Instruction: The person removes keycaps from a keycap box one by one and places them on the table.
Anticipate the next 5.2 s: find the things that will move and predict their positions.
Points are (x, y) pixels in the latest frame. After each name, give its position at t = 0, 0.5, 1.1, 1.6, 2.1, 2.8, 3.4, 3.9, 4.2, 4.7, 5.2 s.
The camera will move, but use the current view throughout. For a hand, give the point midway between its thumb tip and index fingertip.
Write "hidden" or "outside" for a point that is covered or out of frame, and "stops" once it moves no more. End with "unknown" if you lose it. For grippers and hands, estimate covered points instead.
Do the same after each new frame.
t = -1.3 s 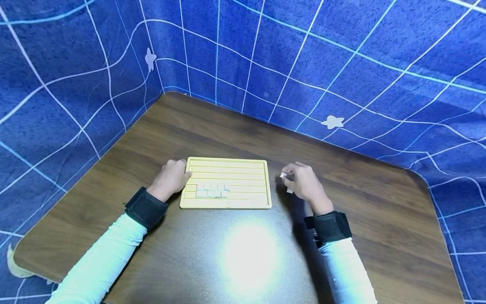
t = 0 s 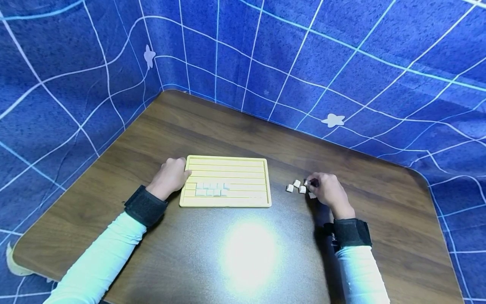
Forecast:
white keycap: (223, 193) (223, 193) (223, 193) (223, 193) (223, 193) (224, 193) (224, 193) (248, 188) (267, 188) (287, 195) (291, 196)
right hand: (303, 183) (303, 183) (298, 178) (260, 178) (221, 189) (216, 194) (217, 195) (239, 189) (260, 188) (280, 194) (284, 197)

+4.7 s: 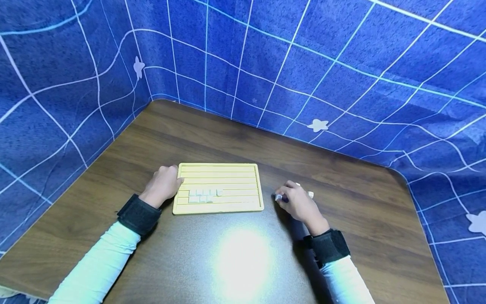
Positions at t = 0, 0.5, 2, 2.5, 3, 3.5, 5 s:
white keycap: (219, 192) (219, 192) (219, 192) (219, 192) (219, 192) (219, 192) (280, 192)
right hand: (271, 197) (274, 199) (231, 186) (215, 192) (215, 193) (216, 191) (275, 192)

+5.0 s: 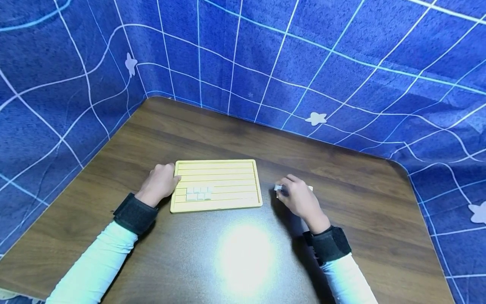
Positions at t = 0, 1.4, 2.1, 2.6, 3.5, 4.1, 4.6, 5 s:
white keycap: (278, 187) (287, 196) stops
right hand: (273, 188) (280, 195) (265, 185) (232, 185) (206, 189) (207, 190) (208, 189) (211, 189)

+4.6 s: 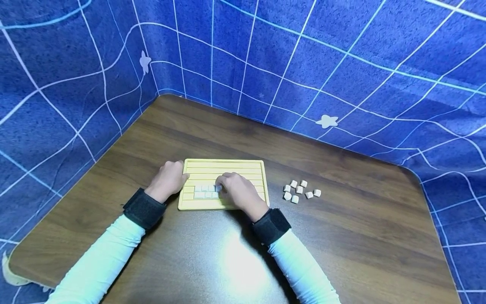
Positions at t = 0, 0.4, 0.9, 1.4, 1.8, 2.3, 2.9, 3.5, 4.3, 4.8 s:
white keycap: (218, 187) (224, 187) (257, 187) (291, 192) (305, 197) (304, 200) stops
right hand: (216, 188) (220, 188) (253, 188) (287, 193) (301, 197) (302, 201) (302, 197) (262, 187) (213, 192) (208, 196)

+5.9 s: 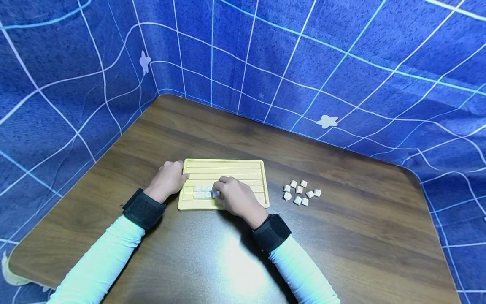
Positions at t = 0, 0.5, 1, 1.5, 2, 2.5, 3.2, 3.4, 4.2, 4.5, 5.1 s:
white keycap: (215, 193) (235, 185) (263, 188) (279, 190) (282, 194) (282, 194) hidden hidden (283, 195) stops
right hand: (211, 196) (230, 187) (259, 189) (274, 191) (277, 195) (277, 193) (253, 189) (240, 190) (203, 196) stops

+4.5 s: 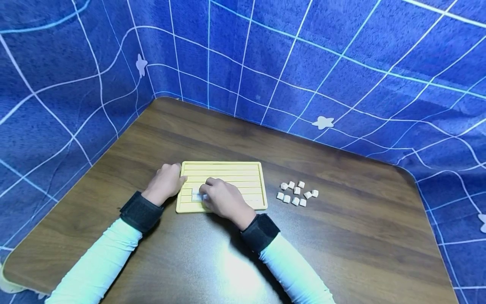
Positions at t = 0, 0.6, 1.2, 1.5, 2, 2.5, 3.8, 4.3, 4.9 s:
white keycap: (204, 197) (205, 197) (211, 195) (228, 188) (259, 182) (275, 187) hidden (275, 188) (275, 188)
right hand: (199, 198) (199, 200) (206, 197) (222, 191) (252, 184) (268, 187) (264, 186) (232, 184) (207, 189)

